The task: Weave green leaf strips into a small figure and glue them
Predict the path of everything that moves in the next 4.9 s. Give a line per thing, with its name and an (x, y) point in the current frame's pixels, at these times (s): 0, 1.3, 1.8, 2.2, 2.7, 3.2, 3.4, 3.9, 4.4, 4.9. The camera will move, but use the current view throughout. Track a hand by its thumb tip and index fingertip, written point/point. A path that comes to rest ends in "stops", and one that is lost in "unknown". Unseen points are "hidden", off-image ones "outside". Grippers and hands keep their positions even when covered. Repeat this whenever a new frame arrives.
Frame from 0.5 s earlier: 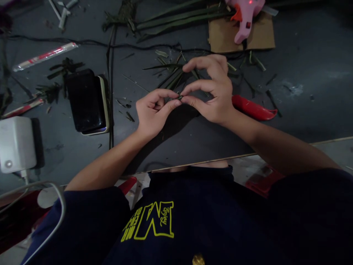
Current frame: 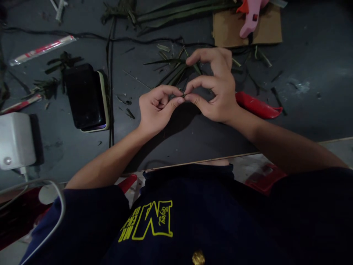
pink hot glue gun: (253, 9) (253, 9) outside outside hidden (167, 24) (166, 30) (171, 42) (202, 27) (210, 43)
small green leaf piece: (183, 95) (175, 84) (176, 88) (175, 86) (165, 80) (171, 85) (171, 87) (175, 94) (162, 81) (160, 80)
left hand: (186, 97)/(181, 97) (175, 83)/(175, 85) (177, 87)/(176, 89) (175, 89)/(175, 87) (161, 84)/(163, 83) (169, 90)/(168, 87) (172, 90)/(175, 89) (179, 97)/(175, 92) (166, 78)/(162, 84) (164, 80)/(158, 88)
right hand: (181, 95)/(184, 96) (233, 22)/outside (242, 2)/(259, 15) unknown

